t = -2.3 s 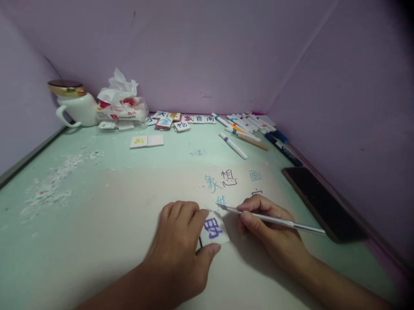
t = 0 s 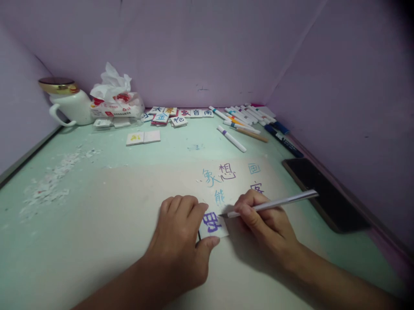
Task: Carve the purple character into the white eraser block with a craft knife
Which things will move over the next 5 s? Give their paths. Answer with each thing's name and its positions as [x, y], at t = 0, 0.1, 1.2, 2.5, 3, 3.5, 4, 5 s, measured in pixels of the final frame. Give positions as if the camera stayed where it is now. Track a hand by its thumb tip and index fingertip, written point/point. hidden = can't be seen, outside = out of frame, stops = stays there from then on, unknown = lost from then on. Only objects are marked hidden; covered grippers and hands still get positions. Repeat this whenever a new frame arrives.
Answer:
silver craft knife: [268, 205] [276, 204] [230, 206] [228, 209] [227, 207] [226, 208] stops
right hand: [239, 204]/[240, 218] [243, 201]/[239, 210] [244, 210]/[233, 210] [235, 208]/[234, 213] [233, 206]/[235, 211] stops

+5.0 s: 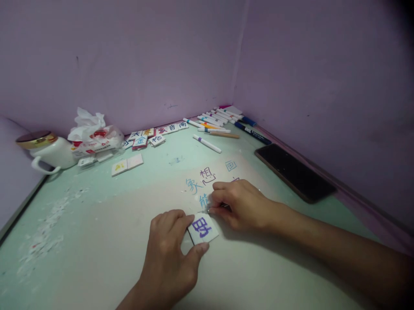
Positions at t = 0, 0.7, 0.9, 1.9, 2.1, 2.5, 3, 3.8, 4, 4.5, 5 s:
silver craft knife: [208, 212] [208, 212] [207, 211] [209, 212] [208, 212] [208, 213] [209, 214] [211, 218] stops
right hand: [214, 209]/[218, 213] [213, 212]/[220, 214] [214, 211]/[221, 214] [217, 211]/[222, 215] [217, 212]/[223, 216] [218, 214]/[226, 217] [221, 213]/[227, 216] [221, 220]/[226, 224] [221, 220]/[227, 225] stops

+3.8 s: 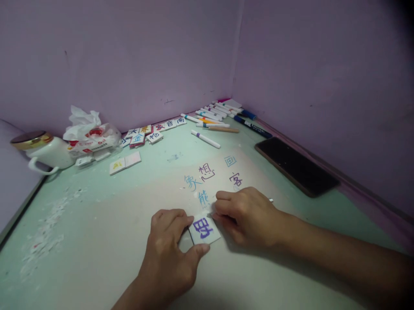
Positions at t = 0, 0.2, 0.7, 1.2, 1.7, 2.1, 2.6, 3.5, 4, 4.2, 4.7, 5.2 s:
silver craft knife: [210, 215] [210, 215] [212, 216] [211, 218] [214, 211] [244, 201] [240, 211] [240, 220] [225, 191] [225, 197] [218, 216] [219, 195]
white eraser block with purple character: [203, 229] [203, 229] [203, 230] [202, 230] [203, 229] [202, 227] [207, 233] [205, 233] [201, 237] [202, 236] stops
left hand: [201, 239]/[193, 221] [200, 239]/[195, 221] [199, 239]/[196, 220] [200, 238]/[195, 220] [200, 239]/[195, 219] [196, 238]/[194, 223] [202, 244]/[200, 246] [174, 221]/[177, 212] [208, 248]/[197, 221] [206, 249]/[197, 224] stops
right hand: [220, 216]/[225, 220] [220, 217]/[226, 221] [221, 218]/[228, 222] [221, 218]/[227, 224] [216, 207]/[227, 213] [216, 216]/[217, 201] [209, 238]/[222, 225] [207, 234]/[221, 222] [219, 199]/[220, 209] [224, 198]/[219, 201] [219, 217]/[215, 216] [220, 196]/[218, 194]

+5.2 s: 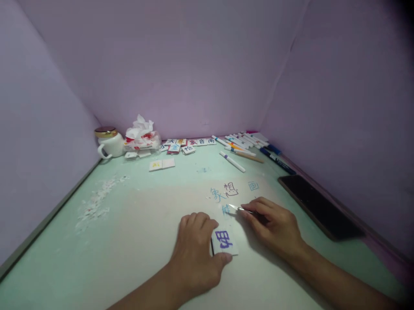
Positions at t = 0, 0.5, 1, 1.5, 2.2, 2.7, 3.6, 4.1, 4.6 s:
silver craft knife: [243, 210] [247, 211] [244, 208] [246, 209] [246, 209] [245, 209] [229, 216] [228, 216] [226, 218]
white eraser block with purple character: [224, 240] [223, 239] [222, 236] [222, 236] [222, 239] [223, 240] [217, 237] stops
left hand: [224, 254]/[220, 232] [226, 254]/[217, 235] [226, 254]/[216, 235] [225, 253]/[217, 234] [226, 251]/[219, 232] [225, 254]/[219, 233] [213, 248]/[209, 223] [215, 246]/[210, 221] [217, 245]/[209, 221]
right hand: [245, 211]/[241, 209] [243, 210]/[240, 208] [242, 209]/[238, 207] [244, 209]/[239, 207] [245, 208]/[242, 208] [244, 210]/[242, 210] [236, 219]/[228, 216] [234, 217]/[229, 219] [233, 217]/[231, 224]

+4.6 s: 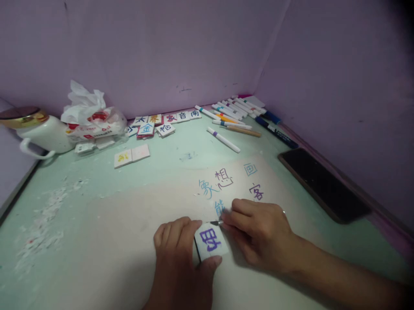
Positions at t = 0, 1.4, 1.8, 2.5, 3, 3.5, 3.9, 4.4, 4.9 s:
silver craft knife: [220, 223] [220, 224] [221, 225] [221, 225] [224, 219] [243, 214] [246, 246] [242, 232] [247, 229]
white eraser block with purple character: [210, 240] [209, 241] [209, 241] [210, 241] [210, 239] [214, 236] [209, 243] [214, 257] [206, 239]
left hand: [211, 252]/[199, 226] [215, 249]/[199, 227] [209, 250]/[199, 228] [211, 247]/[202, 228] [209, 248]/[200, 226] [209, 244]/[199, 224] [210, 247]/[202, 262] [196, 241]/[199, 260] [202, 240]/[193, 215]
right hand: [229, 222]/[226, 228] [229, 227]/[233, 229] [231, 227]/[236, 232] [230, 224]/[229, 229] [230, 217]/[230, 222] [221, 237]/[229, 232] [221, 262]/[235, 270] [216, 258]/[227, 251] [213, 244]/[224, 236]

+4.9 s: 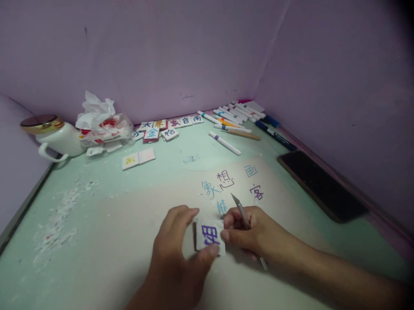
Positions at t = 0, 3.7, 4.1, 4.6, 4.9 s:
silver craft knife: [248, 226] [203, 215] [236, 205] [232, 223] [236, 222]
white eraser block with purple character: [210, 236] [178, 250] [204, 243] [205, 237] [206, 238]
left hand: [205, 237]/[197, 213] [209, 266]/[208, 289] [213, 261]/[211, 238] [212, 247]/[199, 226] [203, 250]/[201, 221]
right hand: [216, 240]/[226, 233] [208, 222]/[195, 216] [236, 212]/[222, 206] [241, 226]/[232, 225] [245, 223]/[234, 221]

